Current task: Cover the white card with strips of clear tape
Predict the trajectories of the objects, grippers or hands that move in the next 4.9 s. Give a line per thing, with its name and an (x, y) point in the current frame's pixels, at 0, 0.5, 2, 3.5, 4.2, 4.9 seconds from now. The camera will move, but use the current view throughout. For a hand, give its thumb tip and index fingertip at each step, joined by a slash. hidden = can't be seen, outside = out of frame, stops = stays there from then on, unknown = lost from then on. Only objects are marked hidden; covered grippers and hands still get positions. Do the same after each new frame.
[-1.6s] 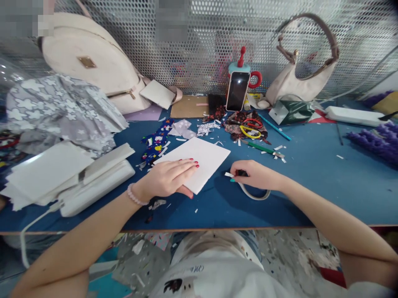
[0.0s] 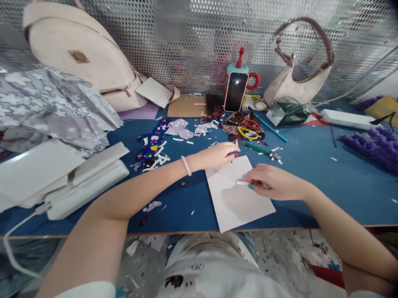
thin roll of tape: (266, 184) hidden hidden (274, 179) stops
left hand: (236, 155)/(239, 157) (224, 173)/(230, 157) (235, 185)/(242, 172) (211, 184)/(208, 190) (209, 186)/(213, 188) (204, 178)/(207, 181)
right hand: (255, 185)/(253, 190) (249, 190)/(247, 195) (250, 189)/(247, 194) (259, 168)/(266, 166) (220, 179)/(217, 178) (219, 174)/(216, 175)

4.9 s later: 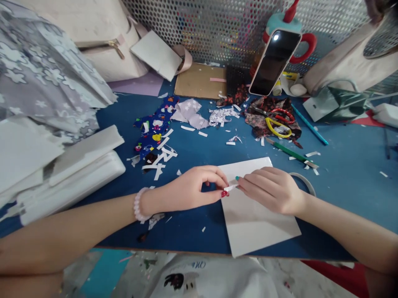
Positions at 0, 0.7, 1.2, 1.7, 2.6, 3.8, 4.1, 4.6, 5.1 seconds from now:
left hand: (224, 193)/(227, 197) (221, 186)/(225, 192) (213, 175)/(217, 178) (206, 178)/(214, 179) (205, 185)/(217, 186) (204, 185)/(218, 189) (204, 185)/(217, 188) stops
right hand: (243, 187)/(238, 188) (243, 183)/(238, 182) (242, 179)/(238, 180) (237, 177)/(235, 178) (237, 178)/(234, 178) (237, 178)/(233, 179) (237, 179)/(234, 179) (237, 178)/(232, 179) (239, 178)/(231, 182)

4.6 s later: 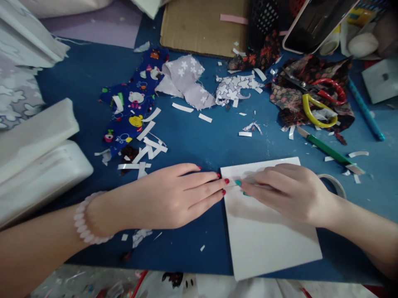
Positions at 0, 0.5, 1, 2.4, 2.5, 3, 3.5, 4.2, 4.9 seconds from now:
thin roll of tape: (328, 191) (328, 191) (328, 191) (318, 206) (317, 209) (320, 217) (301, 203) (328, 223) (327, 212)
left hand: (206, 201)/(222, 195) (206, 200)/(222, 195) (206, 199)/(223, 194) (212, 220)/(221, 210) (214, 223)/(219, 213) (214, 224)/(217, 214) (213, 217)/(216, 214) (222, 204)/(233, 189) (221, 203)/(226, 193)
right hand: (253, 189)/(245, 188) (256, 191)/(243, 191) (258, 192)/(244, 190) (305, 185)/(305, 194) (305, 184)/(303, 193) (310, 189)/(309, 197) (283, 178)/(296, 172) (297, 188)/(296, 197) (282, 179)/(307, 190)

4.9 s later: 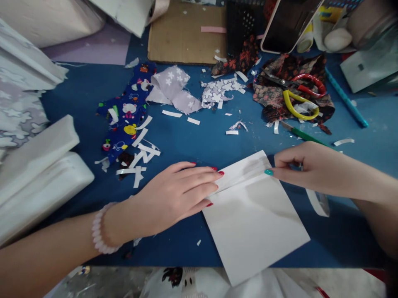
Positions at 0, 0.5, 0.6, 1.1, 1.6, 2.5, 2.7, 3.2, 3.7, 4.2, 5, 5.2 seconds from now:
white square card: (252, 214) (252, 214) (252, 214) (252, 214) (252, 214) (252, 214) (252, 214) (252, 214) (252, 214) (251, 212) (257, 225) (259, 227)
thin roll of tape: (317, 199) (313, 197) (312, 196) (311, 196) (310, 196) (308, 194) (308, 194) (307, 194) (307, 190) (313, 185) (316, 194) (316, 198)
left hand: (212, 198)/(218, 189) (211, 198)/(208, 197) (211, 197)/(208, 197) (211, 197)/(209, 196) (210, 198)/(212, 195) (209, 198)/(211, 195) (208, 198)/(212, 195) (207, 201)/(227, 193) (207, 203)/(227, 194) (209, 203)/(227, 194) (215, 214)/(228, 194) (230, 217)/(241, 200)
right hand: (269, 171)/(292, 179) (267, 171)/(289, 178) (268, 170)/(289, 178) (267, 171)/(289, 177) (268, 169)/(286, 177) (268, 169)/(288, 177) (268, 169)/(289, 177) (268, 169)/(288, 177) (264, 167)/(285, 174) (276, 164)/(284, 171) (274, 170)/(283, 171) (272, 173)/(281, 175)

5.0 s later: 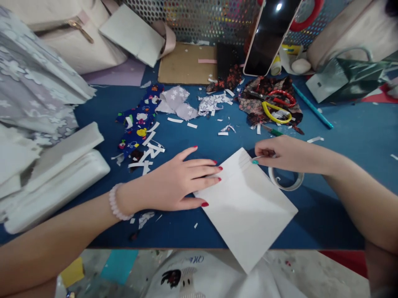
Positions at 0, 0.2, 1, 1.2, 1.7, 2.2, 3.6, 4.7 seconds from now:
white square card: (245, 207) (248, 209) (253, 205) stops
left hand: (208, 196)/(220, 182) (221, 199)/(231, 187) (230, 202)/(246, 182) stops
right hand: (257, 161)/(265, 162) (255, 163)/(263, 165) (261, 164)/(270, 167) (261, 164)/(269, 169) (262, 166)/(270, 171) (268, 167)/(274, 175) (256, 156)/(265, 159) (256, 156)/(263, 159)

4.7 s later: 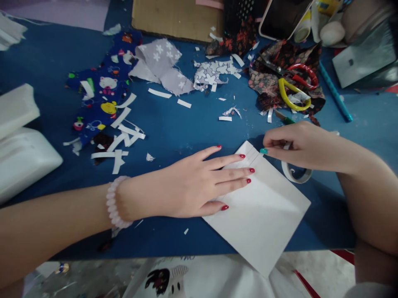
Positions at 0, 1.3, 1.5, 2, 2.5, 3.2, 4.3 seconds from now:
white square card: (254, 206) (254, 206) (254, 206) (282, 220) hidden (271, 237) (227, 144)
thin roll of tape: (297, 168) (311, 176) (310, 177) (393, 210) hidden hidden (301, 207)
left hand: (228, 205)/(249, 185) (228, 197)/(245, 168) (225, 201)/(245, 174) (238, 202)/(242, 116) unknown
right hand: (264, 151)/(272, 155) (274, 159)/(284, 157) (273, 158)/(283, 158) outside/(365, 145) unknown

